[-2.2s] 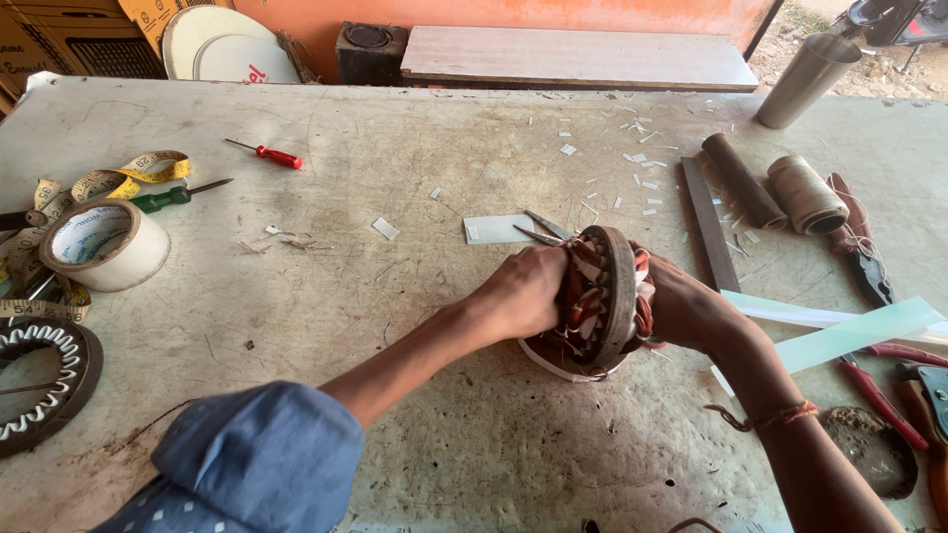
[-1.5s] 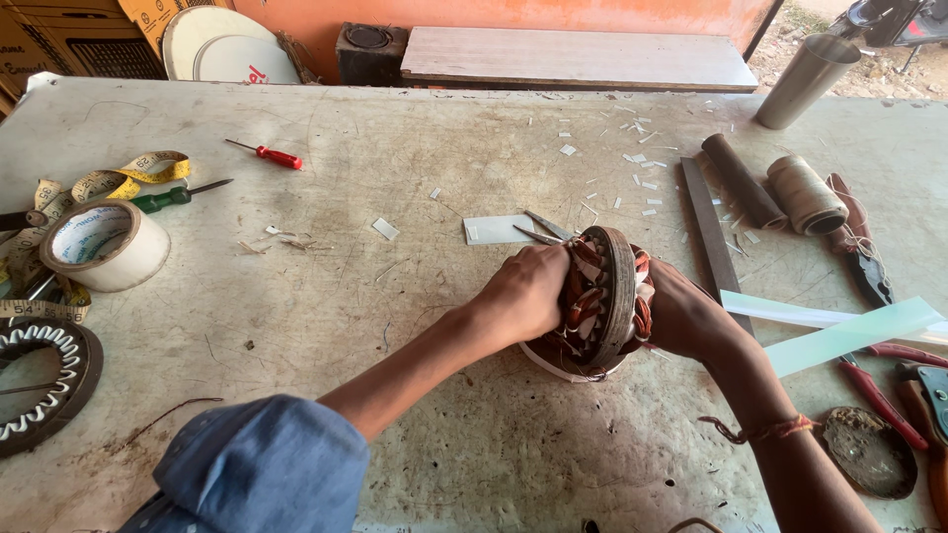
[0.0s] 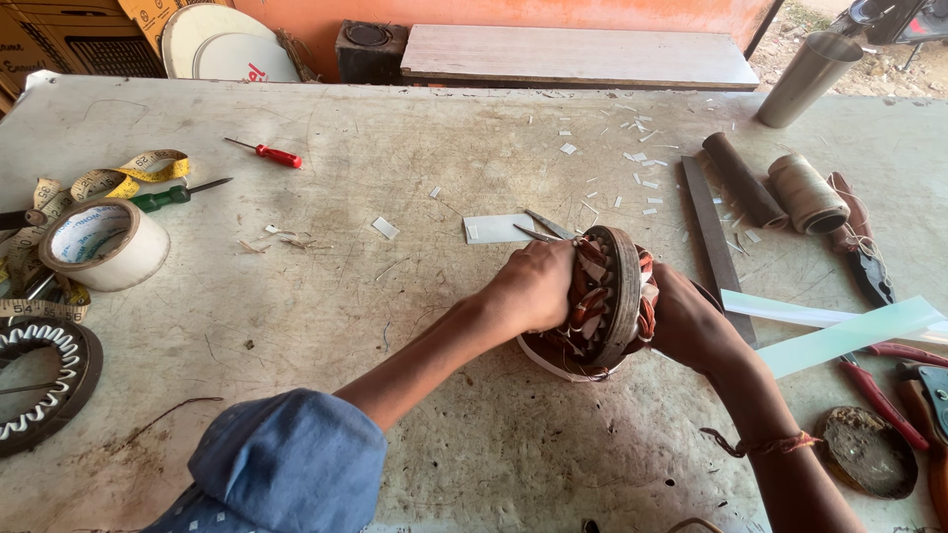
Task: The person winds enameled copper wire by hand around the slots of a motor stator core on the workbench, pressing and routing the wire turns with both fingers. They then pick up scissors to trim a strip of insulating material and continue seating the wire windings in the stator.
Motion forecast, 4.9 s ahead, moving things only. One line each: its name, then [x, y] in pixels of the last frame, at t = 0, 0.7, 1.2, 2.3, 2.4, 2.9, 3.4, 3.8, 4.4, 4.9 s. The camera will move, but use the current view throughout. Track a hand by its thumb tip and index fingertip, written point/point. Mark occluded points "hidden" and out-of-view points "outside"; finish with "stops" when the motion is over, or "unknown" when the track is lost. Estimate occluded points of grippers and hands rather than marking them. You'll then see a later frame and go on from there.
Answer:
left hand: [539, 283]/[551, 270] [530, 286]/[534, 278] [552, 309]/[548, 288] [571, 305]/[581, 226] [567, 306]/[579, 227] [557, 306]/[580, 223] [554, 300]/[577, 225] [564, 298]/[571, 246] [563, 299]/[571, 253] [559, 292]/[567, 254]
right hand: [617, 319]/[634, 284] [616, 313]/[619, 282] [612, 331]/[602, 312] [611, 311]/[600, 281] [609, 307]/[606, 290] [601, 309]/[607, 269] [598, 305]/[600, 266] [620, 301]/[608, 243] [611, 304]/[619, 255] [614, 305]/[623, 251]

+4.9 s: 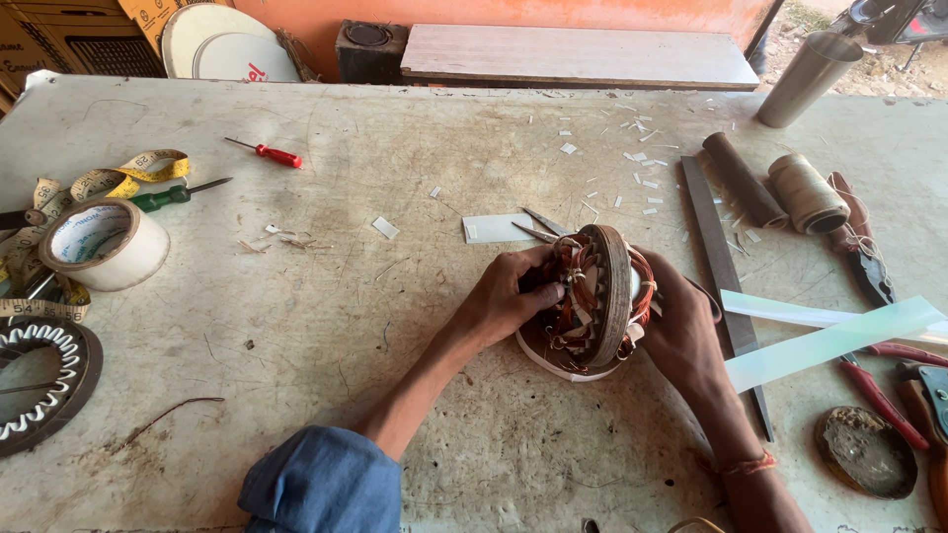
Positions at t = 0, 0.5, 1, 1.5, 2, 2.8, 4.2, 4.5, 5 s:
red-handled scissors: [548, 230] [548, 230] [548, 230] [548, 230] [548, 230] [548, 230] [779, 287] [782, 359] [746, 404]
pale green insulating strip: [831, 342] [831, 342] [831, 342] [831, 342] [831, 342] [829, 307] [792, 290] [806, 281] [792, 268]
left hand: [560, 293]/[568, 255] [555, 288]/[557, 271] [557, 293]/[559, 254] [554, 293]/[546, 245] [560, 289]/[553, 230] [766, 375]/[769, 369] [688, 332]/[700, 304] [704, 289]/[709, 269] [689, 277]/[692, 251]
right hand: [615, 306]/[624, 252] [615, 291]/[620, 239] [614, 288]/[611, 239] [595, 320]/[604, 246] [668, 309]/[677, 276] [783, 331]/[790, 306] [747, 307]/[756, 262] [821, 466]/[760, 374] [822, 433]/[726, 446]

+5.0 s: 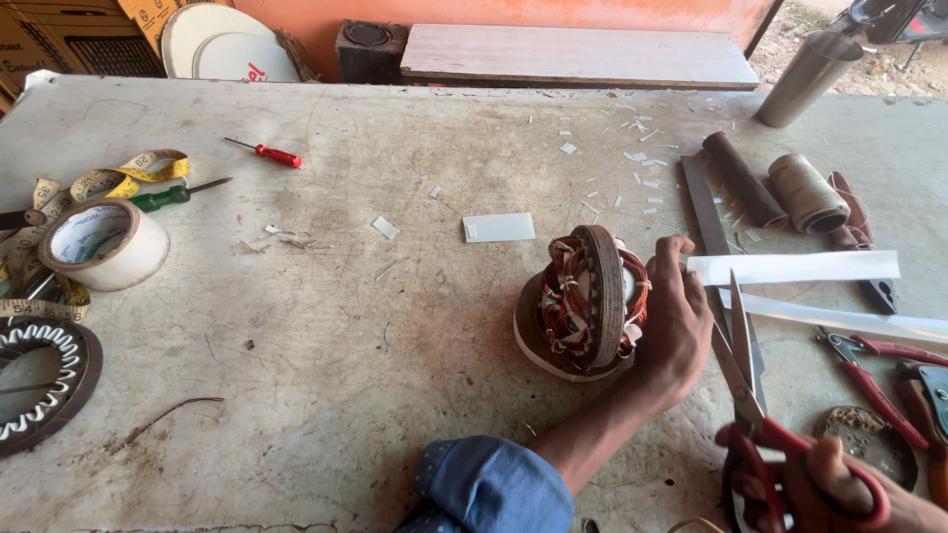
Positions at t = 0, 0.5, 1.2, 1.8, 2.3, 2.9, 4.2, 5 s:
red-handled scissors: [747, 404] [724, 352] [718, 352] [758, 351] [741, 374] [715, 384] [709, 346] [758, 347]
pale green insulating strip: [792, 268] [810, 290] [822, 296] [822, 298] [778, 247] [790, 257] [807, 295] [806, 294]
left hand: [689, 277]/[692, 251] [698, 273]/[701, 255] [695, 277]/[694, 261] [714, 279]/[711, 281] [689, 237]/[688, 256] [686, 251]/[685, 237] [687, 263]/[691, 250] [694, 279]/[705, 238]
right hand: [822, 433]/[727, 446] [760, 366]/[723, 393] [721, 378]/[697, 386] [763, 392]/[740, 384] [789, 404]/[718, 406] [762, 416]/[720, 414] [701, 368]/[692, 393] [773, 386]/[734, 379]

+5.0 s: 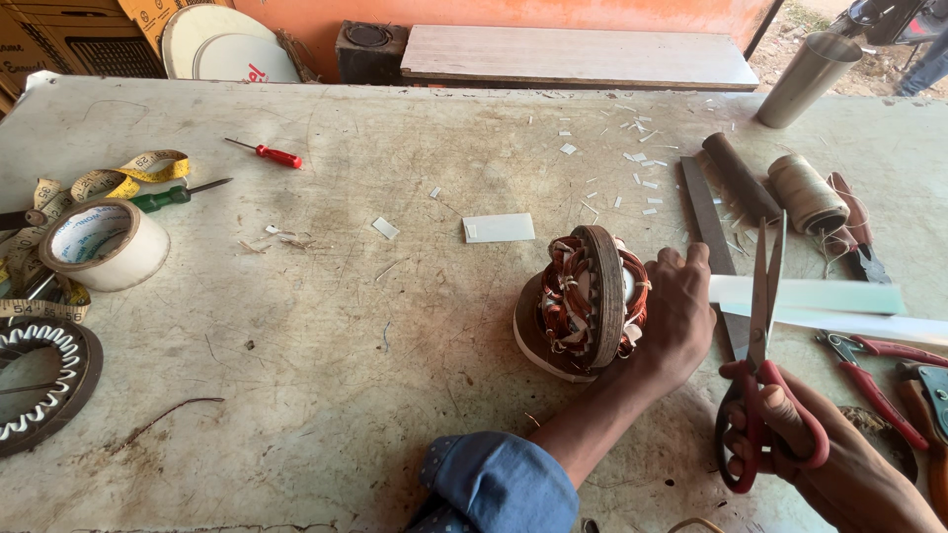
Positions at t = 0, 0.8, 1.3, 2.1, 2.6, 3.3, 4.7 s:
red-handled scissors: [758, 348] [729, 382] [714, 340] [711, 333] [717, 330] [793, 280] [759, 299]
pale green insulating strip: [806, 295] [766, 223] [767, 232] [787, 255] [779, 270] stops
left hand: [694, 280]/[705, 239] [688, 238]/[696, 227] [693, 246]/[689, 232] [692, 246]/[691, 238] [687, 254]/[680, 240] [717, 285]/[722, 260] [684, 256]/[690, 240]
right hand: [773, 387]/[734, 380] [763, 410]/[724, 416] [732, 382]/[711, 371] [717, 369]/[700, 381] [708, 374]/[690, 351] [796, 357]/[832, 299] [700, 259]/[703, 241]

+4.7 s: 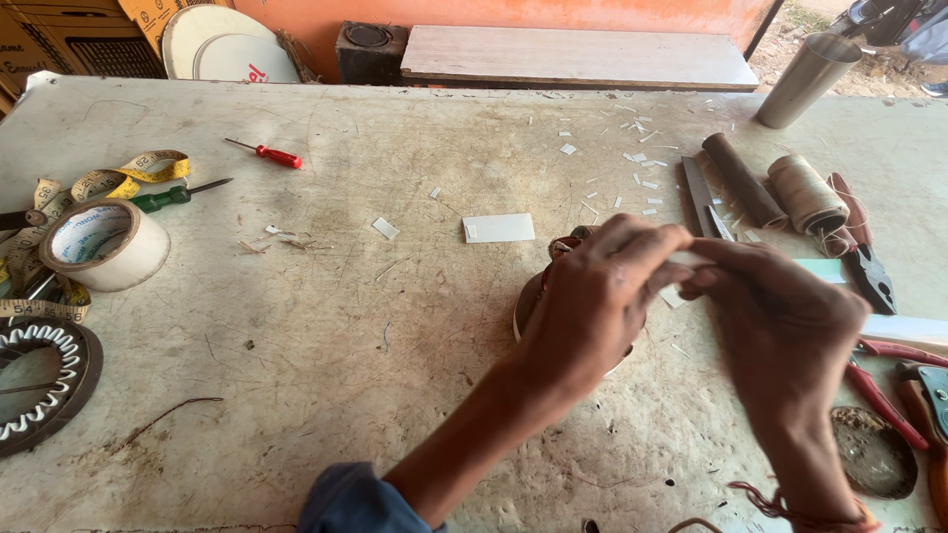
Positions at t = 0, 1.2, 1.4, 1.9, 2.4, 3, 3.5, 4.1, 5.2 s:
motor stator with copper windings: [581, 287] [594, 297] [593, 297] [593, 297] [601, 297] stops
left hand: [683, 256]/[689, 240] [538, 276]/[557, 274] [531, 277]/[534, 292] [534, 279]/[514, 314] [541, 278]/[533, 299] [546, 271]/[517, 310] [547, 274]/[524, 308] stops
right hand: [699, 259]/[702, 241] [621, 275]/[641, 248] [620, 272]/[627, 253] [621, 269]/[621, 256] [639, 269]/[619, 259] stops

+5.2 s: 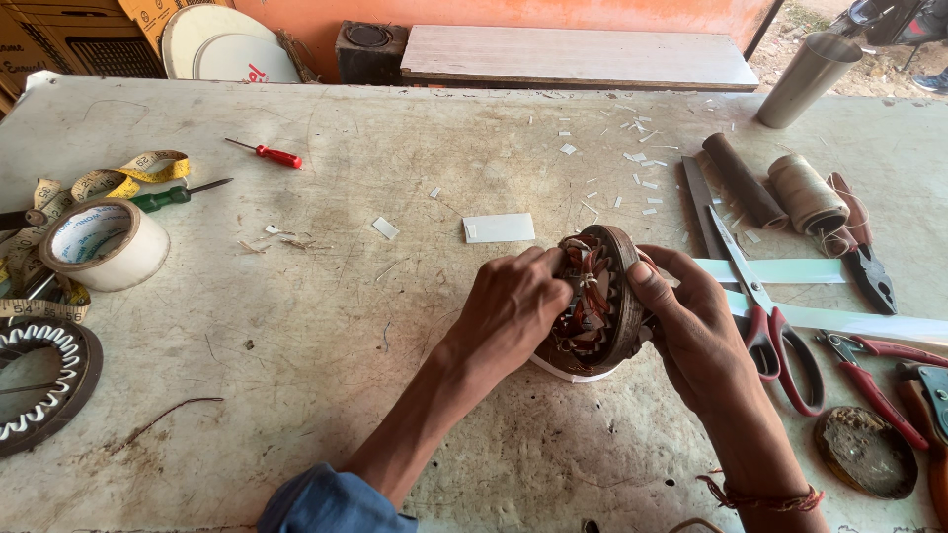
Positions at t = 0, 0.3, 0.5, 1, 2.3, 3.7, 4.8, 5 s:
left hand: [546, 272]/[530, 308] [542, 277]/[529, 306] [538, 282]/[527, 307] [546, 270]/[538, 298] [570, 304]/[569, 265] [559, 288]/[566, 273] [559, 276]/[565, 220] [558, 276]/[563, 220]
right hand: [642, 269]/[624, 258] [629, 270]/[619, 255] [624, 269]/[617, 253] [620, 271]/[613, 253] [646, 267]/[621, 253] [626, 269]/[615, 252] [648, 295]/[626, 252] [630, 294]/[622, 254]

